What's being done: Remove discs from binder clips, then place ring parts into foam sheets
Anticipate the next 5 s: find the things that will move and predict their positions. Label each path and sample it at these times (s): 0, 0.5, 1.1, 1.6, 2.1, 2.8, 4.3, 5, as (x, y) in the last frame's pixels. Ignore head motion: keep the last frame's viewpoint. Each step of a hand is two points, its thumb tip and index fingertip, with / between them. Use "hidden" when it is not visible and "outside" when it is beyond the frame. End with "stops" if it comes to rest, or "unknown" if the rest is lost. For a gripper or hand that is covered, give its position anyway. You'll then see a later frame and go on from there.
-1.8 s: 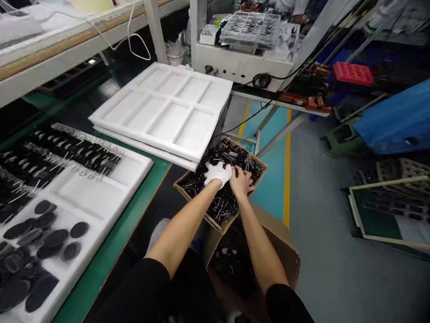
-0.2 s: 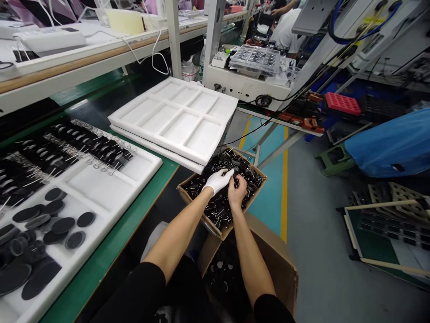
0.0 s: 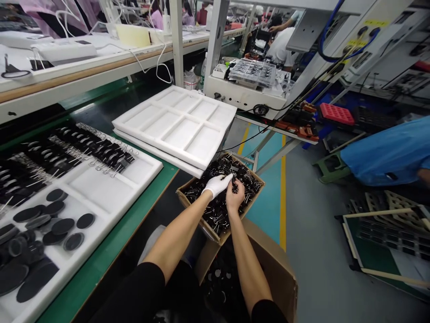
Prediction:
handful of black binder clips: (234, 184) (238, 181) (241, 180) (240, 173) (167, 189) outside outside outside
left hand: (233, 174)/(230, 179) (232, 171)/(234, 173) (232, 175)/(235, 175) (227, 165)/(231, 165) (137, 188)/(163, 177) outside outside/(48, 294) (235, 156)/(231, 152)
right hand: (231, 182)/(232, 183) (235, 177)/(237, 177) (236, 183)/(237, 183) (231, 178)/(233, 176) (149, 211)/(153, 207) unknown

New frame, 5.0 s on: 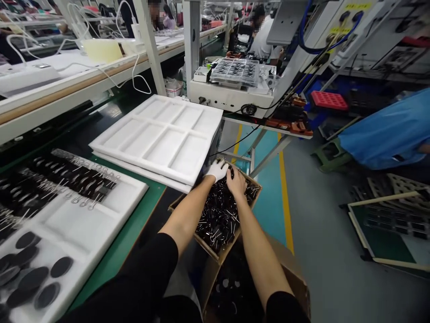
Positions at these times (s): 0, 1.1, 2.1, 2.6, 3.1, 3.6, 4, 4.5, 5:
handful of black binder clips: (228, 170) (229, 176) (229, 185) (224, 200) (230, 191) (221, 192) outside outside outside
left hand: (227, 164)/(223, 159) (233, 173)/(222, 168) (228, 179)/(228, 175) (220, 193)/(222, 190) (220, 184)/(224, 180) (202, 184)/(209, 181) unknown
right hand: (230, 171)/(232, 168) (232, 175)/(231, 174) (228, 187)/(227, 180) (222, 205)/(221, 198) (226, 201)/(222, 191) (206, 210)/(204, 197) unknown

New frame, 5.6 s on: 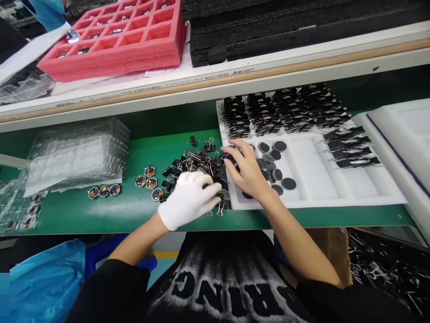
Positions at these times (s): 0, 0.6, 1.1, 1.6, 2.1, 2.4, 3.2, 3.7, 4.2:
ring part with disc and binder clip: hidden (222, 208) (251, 183) (241, 171) (226, 183) (235, 202) (255, 189) (297, 184) (383, 170)
black binder clip: (193, 141) (193, 141) (193, 141) (193, 142) (213, 173) (222, 192) (240, 195) (271, 186) (357, 170)
left hand: (215, 193)/(216, 184) (202, 191)/(208, 184) (221, 201)/(219, 189) (189, 143)/(186, 140) (215, 177)/(201, 183) (222, 201)/(207, 197) (232, 201)/(220, 205) (285, 181)/(266, 194) (383, 175)/(357, 171)
right hand: (227, 165)/(219, 155) (223, 212)/(224, 200) (250, 191)/(251, 169) (242, 174)/(244, 162) (226, 186)/(221, 180) (237, 206)/(230, 200) (252, 194)/(248, 192) (304, 188)/(339, 171) (324, 203)/(329, 194)

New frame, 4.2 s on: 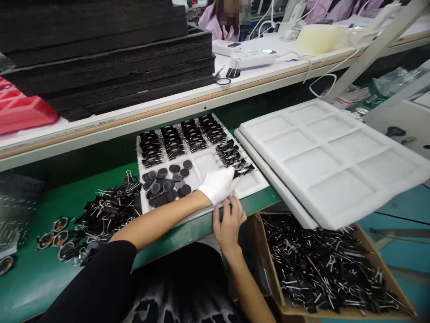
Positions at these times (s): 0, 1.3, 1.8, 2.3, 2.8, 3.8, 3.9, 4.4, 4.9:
metal ring part with orange centre: (61, 224) (61, 224) (61, 224) (63, 229) (55, 219) (97, 200) (101, 199) (136, 200) (128, 220)
black round disc: hidden hidden hidden hidden (181, 189) (129, 191) (130, 190) (162, 189) (158, 211)
black binder clip: hidden hidden hidden hidden hidden hidden hidden (124, 175) (122, 213)
left hand: (238, 176)/(230, 176) (83, 257)/(94, 237) outside (67, 232)/(62, 229) (63, 219)/(58, 219) (99, 207)/(95, 191) (91, 203)/(91, 188) (128, 174)/(122, 178) (110, 221)/(97, 234)
right hand: (218, 207)/(220, 199) (232, 175)/(251, 162) unknown

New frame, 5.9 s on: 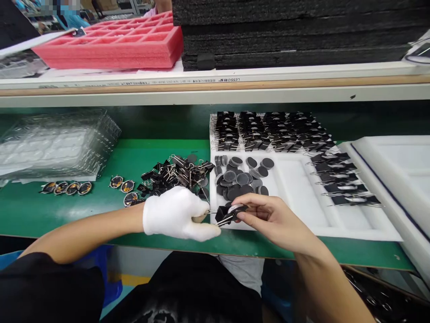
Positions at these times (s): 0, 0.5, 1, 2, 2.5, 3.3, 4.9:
metal ring part with orange centre: (237, 212) (250, 204) (241, 204) (231, 210) (233, 194) (262, 220) hidden
black round disc: (237, 209) (251, 203) (240, 203) (231, 210) (233, 192) (252, 214) hidden
black binder clip: (224, 214) (256, 190) (250, 191) (239, 202) (246, 185) (282, 225) hidden
black binder clip: (208, 167) (208, 167) (212, 163) (221, 200) (221, 203) (247, 218) hidden
left hand: (210, 221)/(186, 219) (212, 175)/(198, 165) (210, 168)/(201, 165) (209, 211)/(190, 212) (207, 214)/(192, 218) (244, 203)/(231, 230) (126, 184)/(134, 168)
right hand: (236, 214)/(232, 207) (253, 201)/(248, 194) (241, 201)/(238, 191) (231, 211)/(231, 198) (234, 190)/(236, 187) (275, 240)/(276, 204) (298, 216)/(293, 203)

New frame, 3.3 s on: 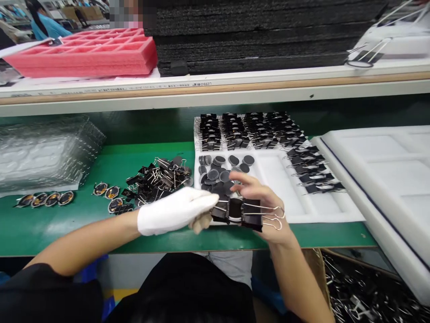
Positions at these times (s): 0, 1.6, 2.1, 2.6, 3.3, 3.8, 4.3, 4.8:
metal ring part with orange centre: (100, 188) (100, 188) (100, 188) (108, 184) (186, 216) (205, 201) (199, 204) (207, 206)
black round disc: hidden hidden hidden (203, 202) (188, 214) (206, 199) (199, 202) (207, 204)
black binder clip: hidden hidden hidden hidden hidden (162, 161) (194, 194) (196, 197)
left hand: (219, 197)/(210, 224) (107, 189)/(116, 173) (90, 200)/(96, 183) (117, 193)/(114, 180) (190, 222)/(187, 205) (165, 154)/(150, 161) (184, 196)/(161, 201) (186, 210)/(162, 208)
right hand: (245, 228)/(246, 196) (275, 207)/(271, 195) unknown

